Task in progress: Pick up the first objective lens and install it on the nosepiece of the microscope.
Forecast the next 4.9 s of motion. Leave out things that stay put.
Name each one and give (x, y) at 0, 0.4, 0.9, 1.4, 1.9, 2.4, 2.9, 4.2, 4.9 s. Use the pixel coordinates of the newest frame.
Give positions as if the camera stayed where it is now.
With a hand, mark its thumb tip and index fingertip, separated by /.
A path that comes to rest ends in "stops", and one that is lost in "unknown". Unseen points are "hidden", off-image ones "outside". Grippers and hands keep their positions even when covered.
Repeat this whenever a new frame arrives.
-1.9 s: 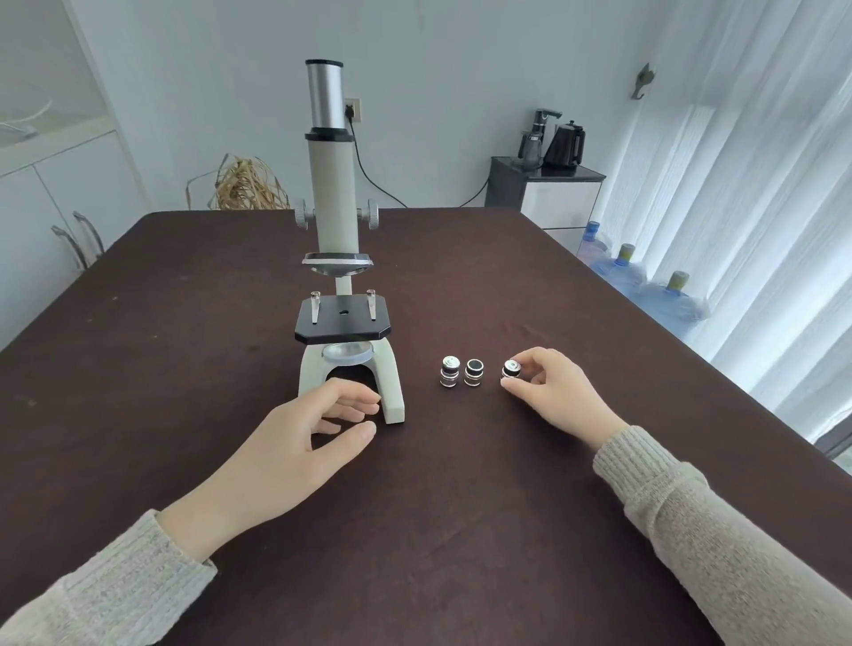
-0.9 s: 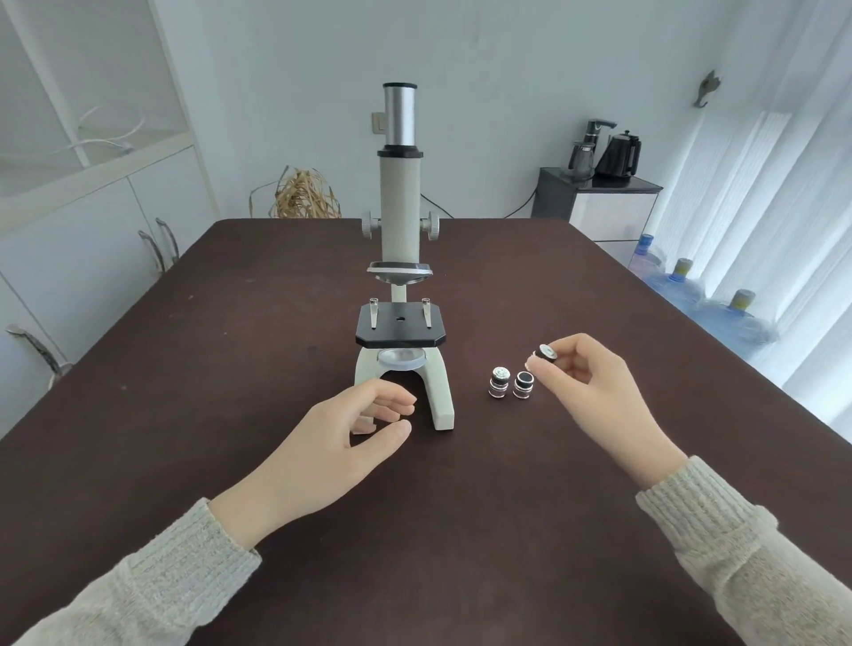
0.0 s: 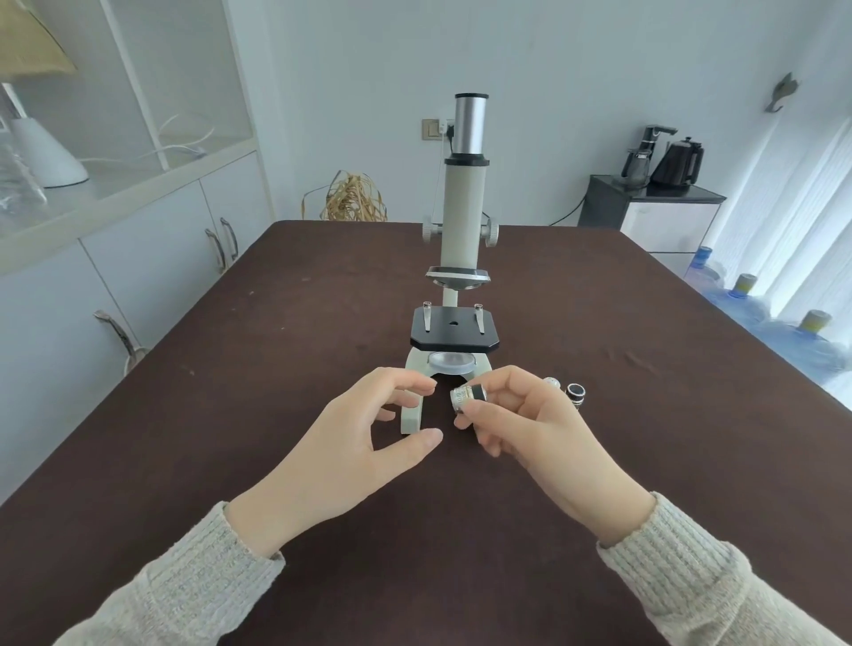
silver objective lens with yellow ring: (467, 397) (456, 402) (447, 404) (455, 389) (447, 380) (446, 374) (472, 364) (480, 341) (476, 300)
left hand: (436, 431)/(436, 384) (452, 422)/(450, 385) (439, 417)/(449, 390) (451, 394)/(445, 378) (431, 376)/(445, 378) (433, 371)/(443, 378) (397, 287)/(411, 288) (493, 210)/(484, 225) (494, 211)/(484, 224)
right hand: (462, 405)/(461, 398) (457, 412)/(446, 411) (462, 396)/(451, 421) (458, 396)/(450, 395) (455, 390)/(450, 377) (442, 389)/(442, 380) (475, 375)/(470, 375) (483, 346)/(477, 346) (476, 306)/(475, 308)

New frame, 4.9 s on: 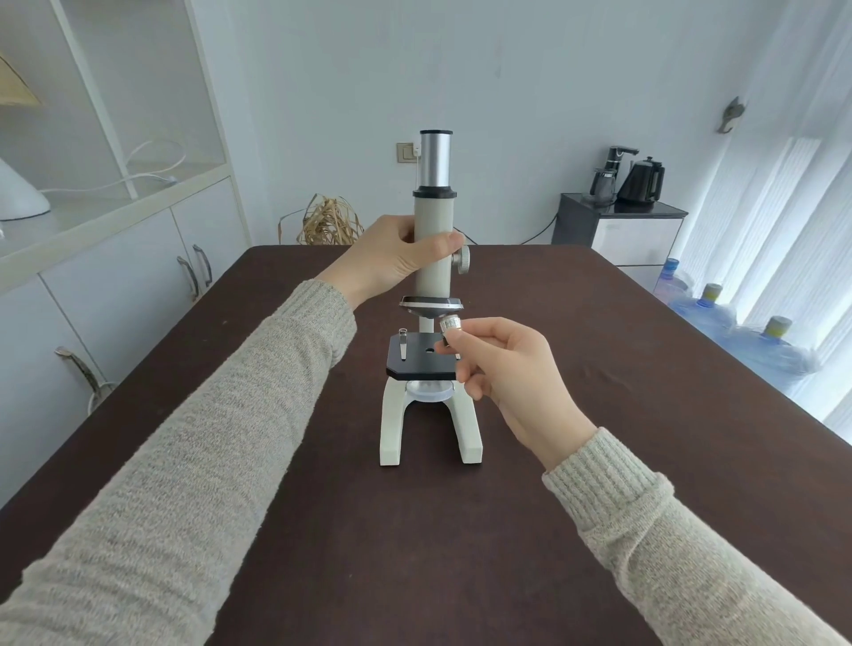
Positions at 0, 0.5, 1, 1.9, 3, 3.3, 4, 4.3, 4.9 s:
right hand: (449, 334)/(450, 335) (453, 329)/(450, 331) (454, 325)/(449, 328) (455, 323)/(451, 332) (440, 319)/(448, 328) (450, 319)/(440, 340) (444, 325)/(448, 330) (457, 322)/(453, 326) (438, 324)/(453, 328)

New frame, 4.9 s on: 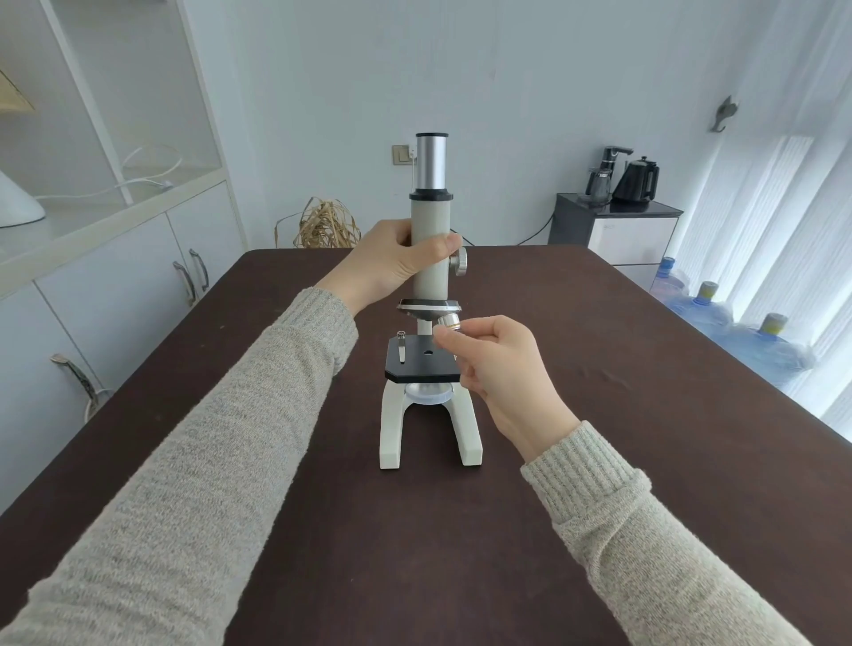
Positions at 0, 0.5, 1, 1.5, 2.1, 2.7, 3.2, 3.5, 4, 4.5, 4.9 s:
right hand: (437, 326)/(451, 331) (464, 322)/(456, 329) (444, 324)/(450, 331) (468, 318)/(458, 328) (450, 322)/(447, 338) (441, 319)/(456, 325) (457, 324)/(442, 335) (463, 321)/(459, 329) (446, 321)/(445, 334) (462, 321)/(456, 327) (437, 319)/(457, 324)

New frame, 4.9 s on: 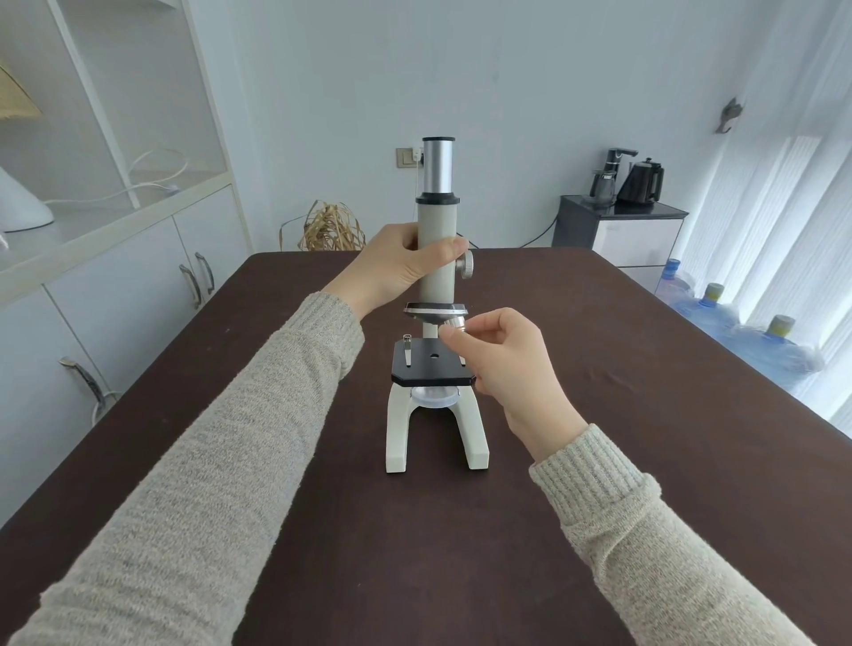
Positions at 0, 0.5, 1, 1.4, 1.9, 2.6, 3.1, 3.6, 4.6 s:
silver objective lens with yellow ring: (455, 328) (455, 327) (456, 332) (456, 332) (449, 331) (440, 330) (427, 329) (423, 328) (415, 327)
right hand: (443, 322)/(463, 328) (448, 322)/(458, 331) (446, 304)/(439, 316) (430, 307)/(440, 332) (412, 306)/(441, 313) (437, 308)/(440, 320) (441, 309)/(450, 314) (442, 309)/(437, 319) (440, 304)/(455, 314)

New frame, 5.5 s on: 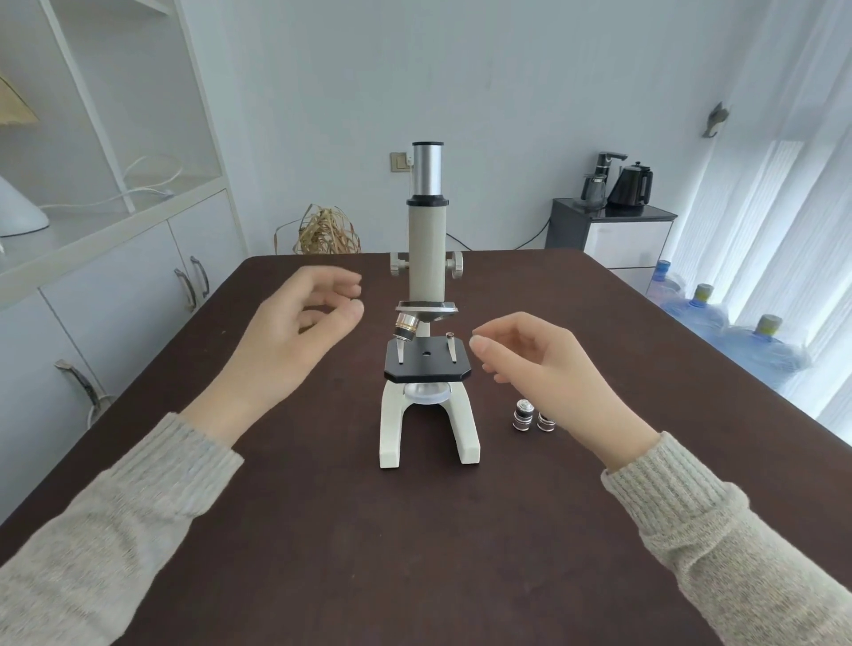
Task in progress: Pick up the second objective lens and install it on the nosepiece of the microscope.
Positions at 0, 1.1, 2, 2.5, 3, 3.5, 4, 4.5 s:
silver objective lens with black tip: (546, 422) (546, 422) (550, 419) (532, 397) (455, 417) (436, 427) (429, 438) (431, 410)
left hand: (358, 305)/(363, 283) (446, 468)/(458, 440) (441, 472)/(456, 455) (427, 461)/(444, 447) (427, 451)/(433, 404) (428, 439)/(437, 410) (425, 437)/(441, 405) (417, 406)/(431, 408)
right hand: (474, 339)/(472, 339) (525, 428)/(530, 400) (546, 425)/(547, 418) (523, 401)/(527, 401) (452, 437)/(457, 421) (433, 452)/(433, 432) (436, 441)/(425, 443) (435, 421)/(436, 415)

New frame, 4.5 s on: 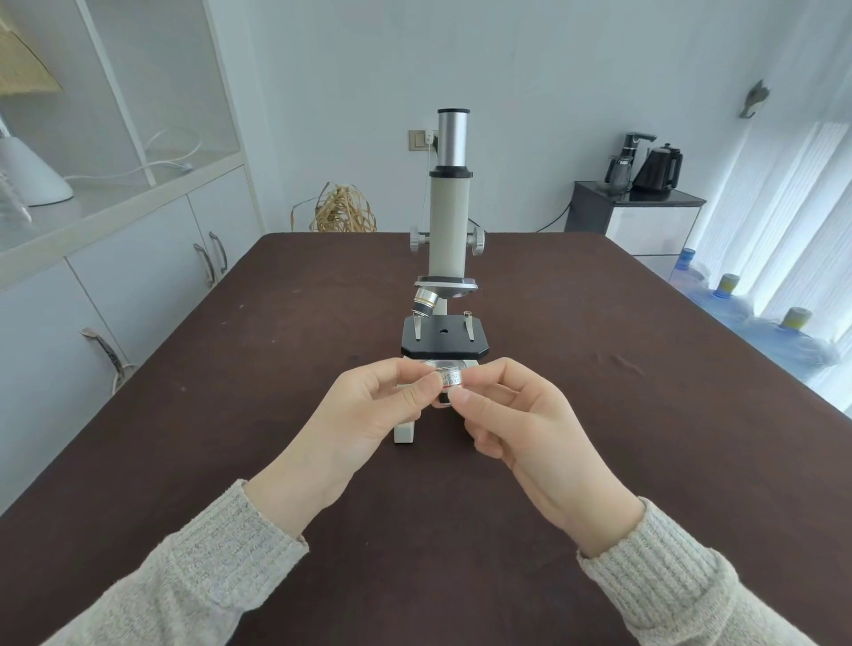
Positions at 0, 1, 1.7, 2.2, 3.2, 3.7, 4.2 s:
silver objective lens with black tip: (450, 385) (473, 354) (481, 340) (477, 336) (466, 307) stops
left hand: (436, 380)/(449, 384) (398, 236)/(399, 240) (482, 197)/(473, 193) (479, 209)/(472, 218) (481, 216)/(476, 222) stops
right hand: (453, 396)/(454, 390) (479, 365)/(474, 359) (485, 350)/(481, 347) (482, 344)/(479, 342) (470, 311)/(467, 310) stops

